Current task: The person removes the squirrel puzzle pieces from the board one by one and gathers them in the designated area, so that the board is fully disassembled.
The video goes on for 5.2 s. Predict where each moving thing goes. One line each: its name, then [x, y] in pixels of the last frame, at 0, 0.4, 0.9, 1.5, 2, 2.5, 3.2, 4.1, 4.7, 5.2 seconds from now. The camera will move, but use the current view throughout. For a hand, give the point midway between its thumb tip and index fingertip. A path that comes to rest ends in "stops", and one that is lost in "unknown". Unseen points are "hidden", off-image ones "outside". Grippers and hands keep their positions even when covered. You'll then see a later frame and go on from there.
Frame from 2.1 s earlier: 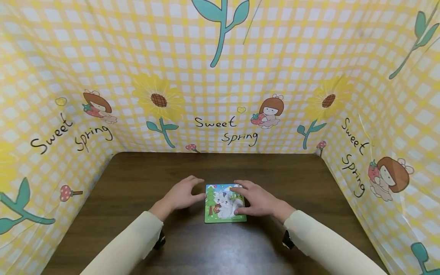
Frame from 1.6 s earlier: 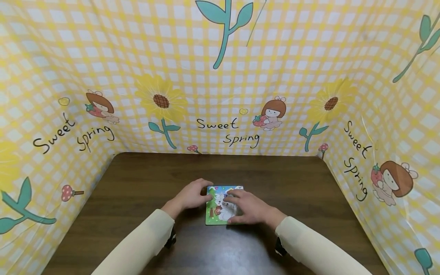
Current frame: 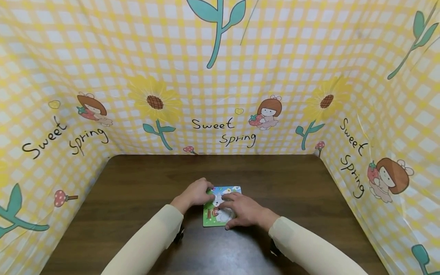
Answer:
left hand: [208, 192] [207, 192] [206, 193] [207, 194] [209, 193] [204, 192] [206, 192] [204, 190] [202, 188] [194, 185]

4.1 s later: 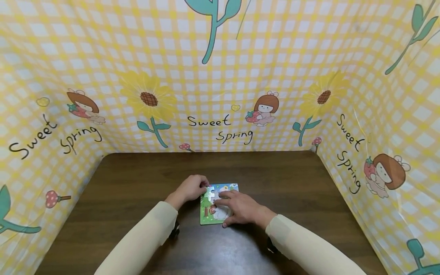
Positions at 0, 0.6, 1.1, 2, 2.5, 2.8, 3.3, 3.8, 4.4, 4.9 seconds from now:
green treetop corner puzzle piece: [208, 192] [207, 191] [201, 190] [158, 194] [147, 196] stops
left hand: [201, 188] [199, 187] [190, 184] [151, 186] [139, 190] [140, 191] [147, 183] [189, 185] [211, 187] [214, 187]

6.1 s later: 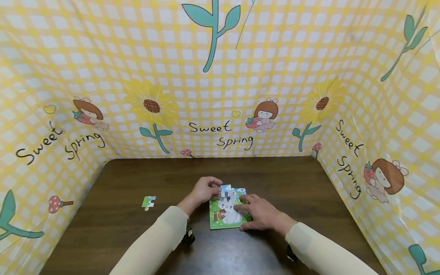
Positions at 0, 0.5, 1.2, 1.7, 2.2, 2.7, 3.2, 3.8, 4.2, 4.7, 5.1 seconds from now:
blue sky puzzle piece: [226, 190] [204, 189] [173, 198] [172, 200] stops
left hand: [214, 186] [193, 184] [163, 194] [160, 196] [163, 193] [204, 188] [224, 191] [227, 190] stops

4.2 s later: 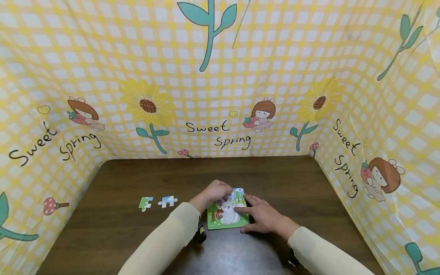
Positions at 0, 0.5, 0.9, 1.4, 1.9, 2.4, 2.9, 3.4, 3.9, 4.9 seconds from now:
green and blue corner puzzle piece: [238, 196] [238, 196] [238, 196] [237, 194] [237, 195] [237, 195] [237, 195] [215, 191] [192, 196] [190, 198]
left hand: [225, 190] [229, 191] [227, 189] [223, 187] [226, 190] [227, 189] [227, 191] [205, 186] [183, 190] [183, 191]

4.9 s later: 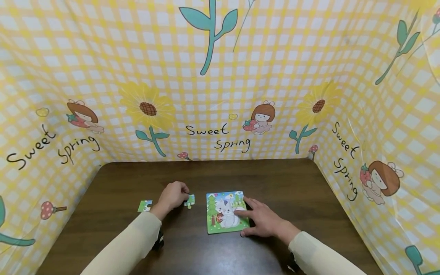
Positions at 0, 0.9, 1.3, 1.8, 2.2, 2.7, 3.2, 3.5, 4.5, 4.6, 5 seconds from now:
green and brown edge puzzle piece: [214, 212] [214, 212] [214, 212] [214, 212] [215, 211] [214, 210] [215, 210] [215, 208] [215, 204] [211, 203] [183, 206]
left hand: [183, 194] [207, 206] [209, 207] [207, 202] [207, 205] [207, 204] [207, 205] [207, 205] [206, 197] [201, 197] [172, 200]
right hand: [230, 220] [218, 226] stops

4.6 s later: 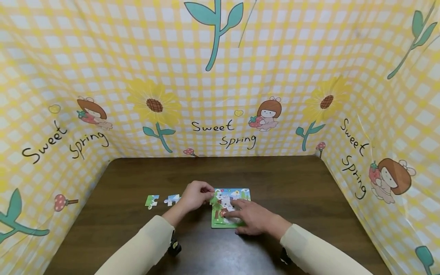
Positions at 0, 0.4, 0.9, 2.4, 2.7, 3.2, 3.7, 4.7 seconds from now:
green and brown edge puzzle piece: [217, 199] [188, 201] [152, 218] hidden [147, 219] stops
left hand: [207, 193] [178, 196] [143, 212] [166, 201] [192, 198] [219, 196] [223, 199] [223, 201]
right hand: [222, 221] [221, 221] [221, 225] [223, 221] [230, 217] [232, 220] stops

